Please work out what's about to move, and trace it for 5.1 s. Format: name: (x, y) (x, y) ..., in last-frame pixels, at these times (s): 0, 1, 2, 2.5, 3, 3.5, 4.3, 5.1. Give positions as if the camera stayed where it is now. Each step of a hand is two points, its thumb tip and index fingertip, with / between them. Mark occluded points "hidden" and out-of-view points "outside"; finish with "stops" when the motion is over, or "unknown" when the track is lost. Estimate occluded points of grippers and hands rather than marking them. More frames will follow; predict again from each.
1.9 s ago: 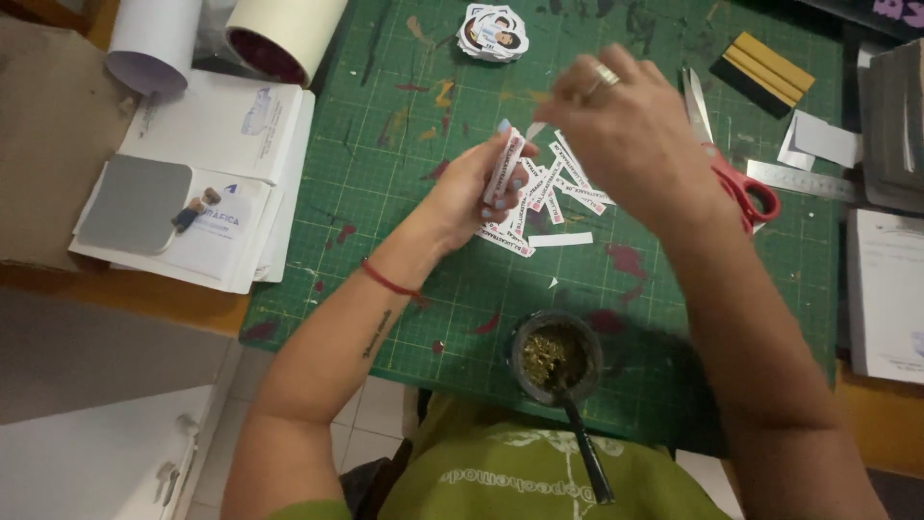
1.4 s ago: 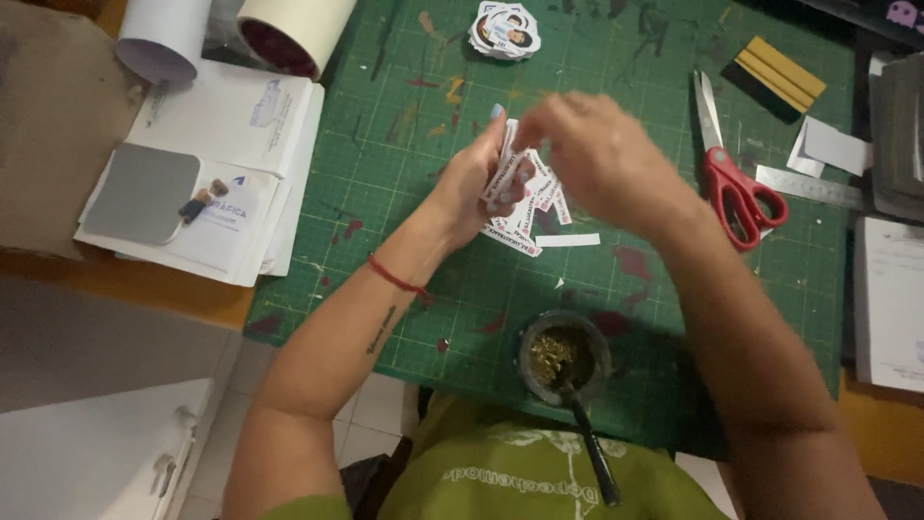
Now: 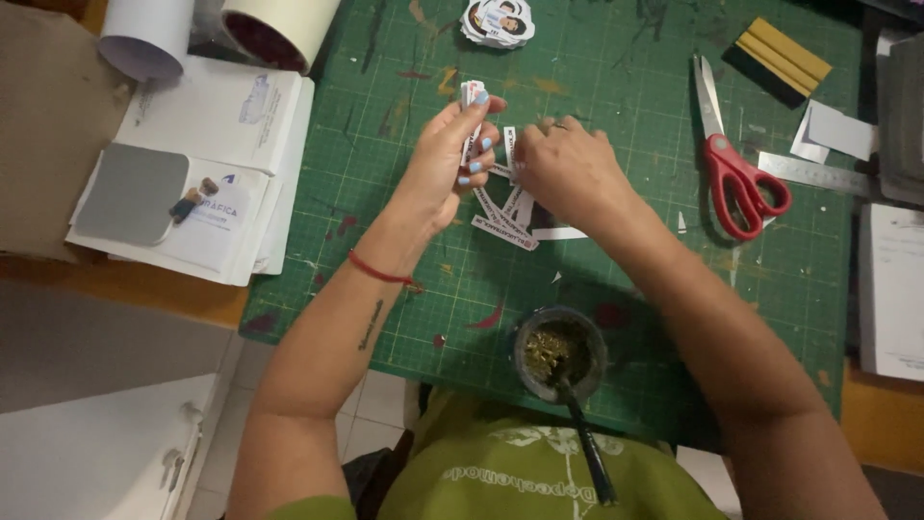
stack of white printed label strips: (471, 123) (484, 132) (472, 127) (463, 121) (488, 136) (488, 137) (497, 145) (508, 170)
loose pile of white label strips: (517, 202) (517, 202) (517, 202) (516, 188) (554, 164) (572, 170) stops
white printed label strip: hidden hidden hidden hidden hidden hidden (565, 139) (510, 174)
left hand: (486, 97)/(500, 109) (483, 93)/(518, 122) (456, 78)/(509, 119) (449, 74)/(496, 106) (484, 94)/(520, 129) (486, 94)/(521, 128) (498, 104)/(532, 139) (513, 108)/(523, 176)
right hand: (520, 165)/(530, 158) (599, 75)/(589, 82) (539, 118)/(532, 94) (534, 215)/(533, 177) (566, 177)/(566, 130) (557, 171)/(559, 166) (580, 137)/(579, 129) (525, 166)/(520, 147)

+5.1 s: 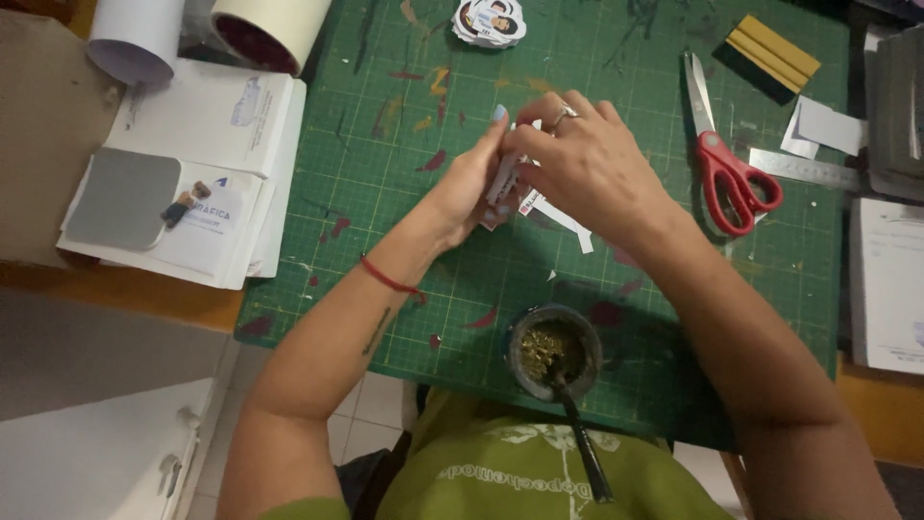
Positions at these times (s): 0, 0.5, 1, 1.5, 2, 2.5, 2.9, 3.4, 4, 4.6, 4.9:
stack of white printed label strips: (502, 170) (495, 147) (496, 145) (494, 143) (495, 147) (499, 154) (510, 168) (510, 175) (479, 129) stops
white printed label strip: hidden hidden hidden hidden (577, 136) (573, 103) (514, 164) (511, 179) hidden hidden hidden
left hand: (506, 109)/(517, 177) (525, 135)/(515, 142) (523, 136)/(519, 141) (514, 132)/(522, 135) (520, 134)/(524, 141) (512, 119)/(529, 146) (517, 118)/(532, 179) (514, 125)/(540, 175) (489, 109)/(511, 130) (499, 125)/(510, 129) (493, 124)/(507, 122)
right hand: (519, 166)/(514, 147) (610, 141)/(600, 107) (646, 133)/(624, 123) (576, 169)/(605, 160) (584, 138)/(588, 118) (609, 111)/(581, 55) (551, 185)/(522, 169) (534, 165)/(532, 153) (583, 116)/(578, 98) (526, 172)/(535, 174) (542, 169)/(537, 150)

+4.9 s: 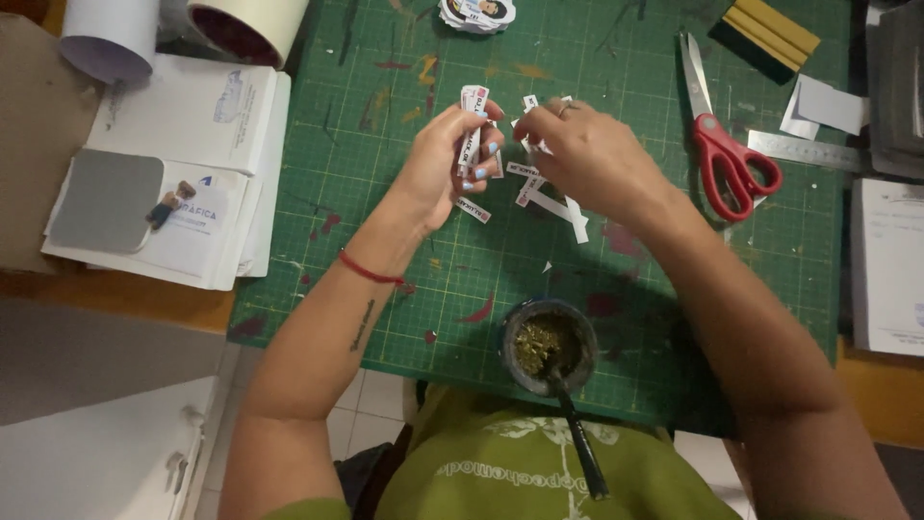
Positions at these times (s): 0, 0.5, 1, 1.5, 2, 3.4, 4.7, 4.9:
stack of white printed label strips: (471, 129) (466, 126) (469, 130) (475, 132) (468, 131) (422, 98) (430, 101) (430, 100)
white printed label strip: hidden hidden (517, 140) (539, 121) (513, 106) hidden hidden hidden
left hand: (484, 115)/(499, 112) (481, 120)/(481, 120) (479, 106)/(495, 118) (487, 109)/(502, 121) (474, 107)/(499, 115) (430, 71)/(448, 82) (438, 72)/(459, 87) (438, 73)/(460, 86)
right hand: (537, 160)/(531, 141) (499, 159)/(482, 99) (531, 134)/(534, 125) (555, 117)/(534, 91) (519, 113)/(514, 104) (476, 205)/(430, 169) (487, 211)/(451, 192) (485, 209)/(480, 184)

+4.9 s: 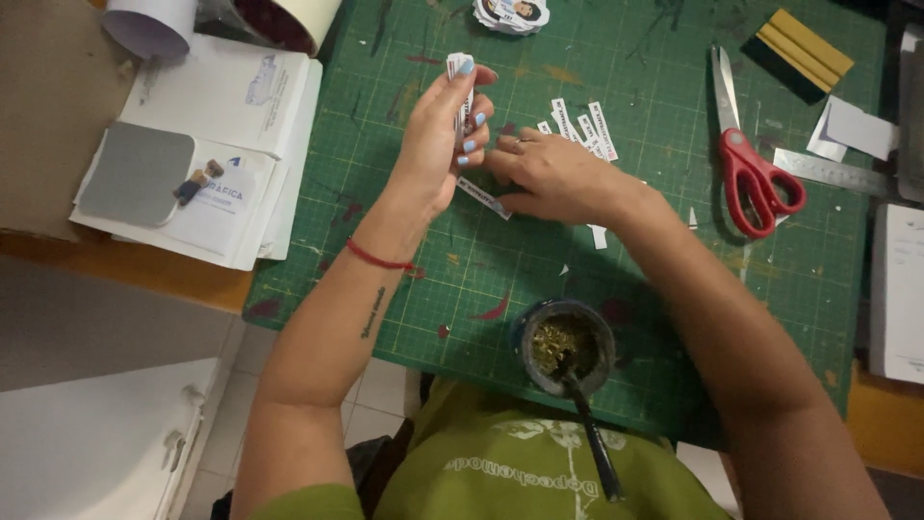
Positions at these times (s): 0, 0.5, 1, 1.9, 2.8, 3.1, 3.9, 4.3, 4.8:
stack of white printed label strips: (461, 95) (440, 87) (446, 88) (477, 110) (517, 138) (518, 152) (521, 163) (524, 159) (511, 136)
white printed label strip: (484, 198) (485, 203) (482, 198) (599, 105) (598, 92) (568, 103) (536, 162) (535, 158) hidden
left hand: (471, 68)/(492, 83) (446, 56)/(470, 69) (454, 58)/(477, 73) (488, 81)/(507, 96) (536, 116)/(554, 131) (529, 113)/(558, 142) (536, 119)/(551, 149) (538, 111)/(568, 152) (529, 111)/(539, 130)
right hand: (504, 208)/(502, 183) (514, 211)/(462, 189) (511, 206)/(470, 178) (600, 128)/(587, 61) (609, 113)/(598, 103) (601, 113)/(581, 109) (551, 147)/(545, 130) (545, 130)/(554, 106) (610, 192)/(597, 161)

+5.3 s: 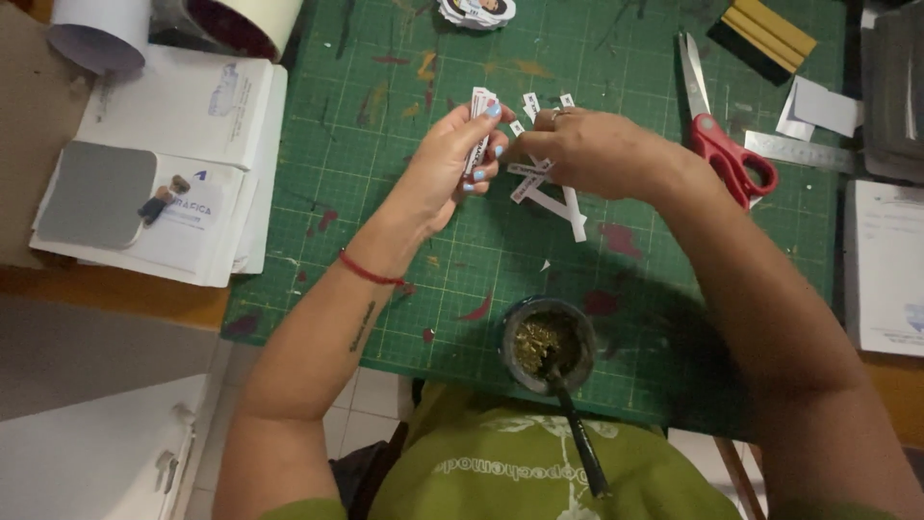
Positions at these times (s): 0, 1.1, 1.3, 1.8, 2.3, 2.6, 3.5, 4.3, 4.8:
stack of white printed label strips: (479, 130) (492, 163) (492, 163) (493, 145) (489, 145) (488, 145) (490, 145) (481, 131) (488, 135)
white printed label strip: (531, 172) (492, 171) (492, 167) hidden hidden hidden hidden hidden hidden
pair of white printed label strips: hidden hidden hidden (542, 176) (542, 176) (543, 175) (551, 144) (531, 118) (538, 128)
left hand: (498, 108)/(508, 114) (504, 114)/(516, 153) (498, 104)/(520, 153) (511, 130)/(522, 138) (511, 125)/(521, 133) (511, 124)/(521, 129) (511, 127)/(520, 136) (506, 122)/(507, 124) (518, 125)/(512, 128)
right hand: (554, 177)/(518, 157) (516, 151)/(496, 151) (513, 148)/(503, 141) (570, 91)/(565, 79) (551, 163)/(567, 125) (553, 165)/(569, 140) (583, 121)/(565, 109) (562, 107)/(541, 97) (562, 128)/(556, 126)

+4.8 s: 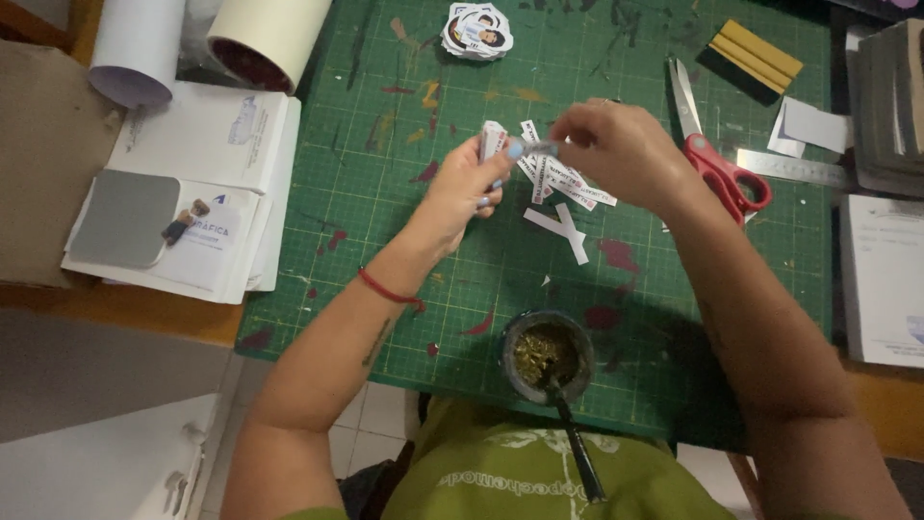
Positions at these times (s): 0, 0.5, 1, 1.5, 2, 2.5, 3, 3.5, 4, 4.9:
stack of white printed label strips: (491, 156) (466, 148) (465, 150) (471, 153) (471, 156) (468, 156) (487, 164) (490, 177) (493, 174) (512, 188)
pair of white printed label strips: (537, 149) (505, 130) (490, 135) (481, 145) hidden hidden hidden hidden hidden hidden
left hand: (518, 146)/(513, 149) (475, 121)/(482, 119) (469, 126)/(479, 113) (460, 129)/(472, 120) (463, 129)/(473, 134) (486, 136)/(487, 140) (509, 157)/(511, 150) (504, 163)/(517, 143) (508, 167)/(526, 139) (537, 175)/(526, 186)
right hand: (561, 149)/(556, 146) (517, 153)/(517, 153) (493, 147)/(497, 152) (485, 153)/(491, 162) (483, 157)/(484, 156) (525, 144)/(519, 125) (530, 141)/(491, 113) (498, 245)/(480, 108) (492, 213)/(482, 99) (540, 164)/(514, 151)

